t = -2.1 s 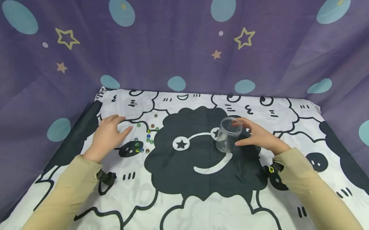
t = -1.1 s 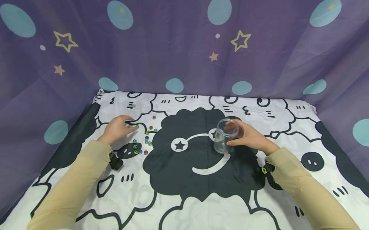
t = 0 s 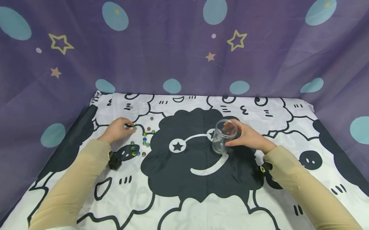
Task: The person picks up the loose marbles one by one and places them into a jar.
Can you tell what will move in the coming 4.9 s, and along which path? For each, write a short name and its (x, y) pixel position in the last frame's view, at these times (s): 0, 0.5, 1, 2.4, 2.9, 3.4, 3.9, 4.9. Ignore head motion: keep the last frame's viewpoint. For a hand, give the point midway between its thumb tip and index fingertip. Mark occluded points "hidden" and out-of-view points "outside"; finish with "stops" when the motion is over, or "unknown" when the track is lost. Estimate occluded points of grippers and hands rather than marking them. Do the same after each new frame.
green glass marble: (135, 128) (135, 128) (135, 128) (131, 128) (133, 126) (141, 124) (153, 124) (186, 128)
left hand: (131, 129) (130, 129) (131, 129) (126, 130) (129, 128) (137, 126) (149, 127) (183, 131)

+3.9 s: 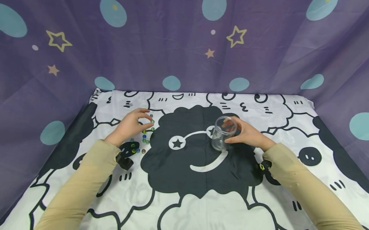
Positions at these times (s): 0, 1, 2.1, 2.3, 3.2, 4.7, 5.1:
green glass marble: (153, 121) (186, 125) (219, 121) (221, 121) hidden hidden hidden
left hand: (148, 124) (182, 128) (216, 124) (217, 124) (214, 124) (193, 127) (178, 125)

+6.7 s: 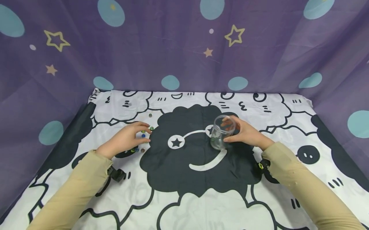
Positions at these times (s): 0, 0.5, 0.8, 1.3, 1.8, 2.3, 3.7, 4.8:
left hand: (146, 137) (142, 143) (140, 146) (140, 148) (139, 153) (139, 154) (139, 151) (142, 147)

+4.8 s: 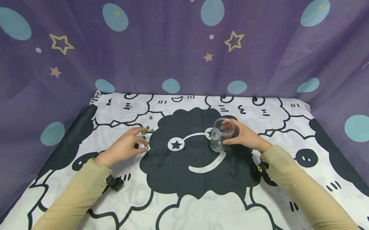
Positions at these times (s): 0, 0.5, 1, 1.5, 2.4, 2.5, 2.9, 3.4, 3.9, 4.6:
brown glass marble: (148, 147) (154, 145) (164, 142) (172, 139) (188, 132) (191, 132) (199, 129) (211, 125) (225, 125) (224, 127)
left hand: (143, 149) (150, 148) (160, 145) (168, 141) (185, 134) (187, 134) (195, 131) (208, 128) (221, 129) (221, 130)

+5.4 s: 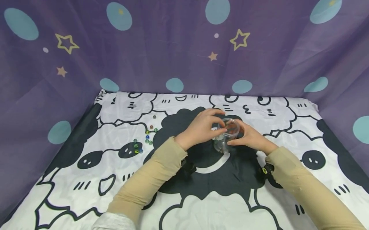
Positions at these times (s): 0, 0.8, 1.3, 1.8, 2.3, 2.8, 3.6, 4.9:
left hand: (221, 130) (218, 132) (216, 132) (210, 135) (203, 136) (194, 135) (179, 131) (159, 126)

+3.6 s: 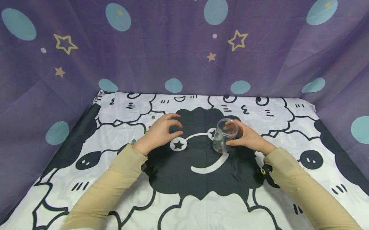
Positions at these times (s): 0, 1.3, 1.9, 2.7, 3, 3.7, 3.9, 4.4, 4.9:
left hand: (178, 131) (158, 127) (151, 130) stops

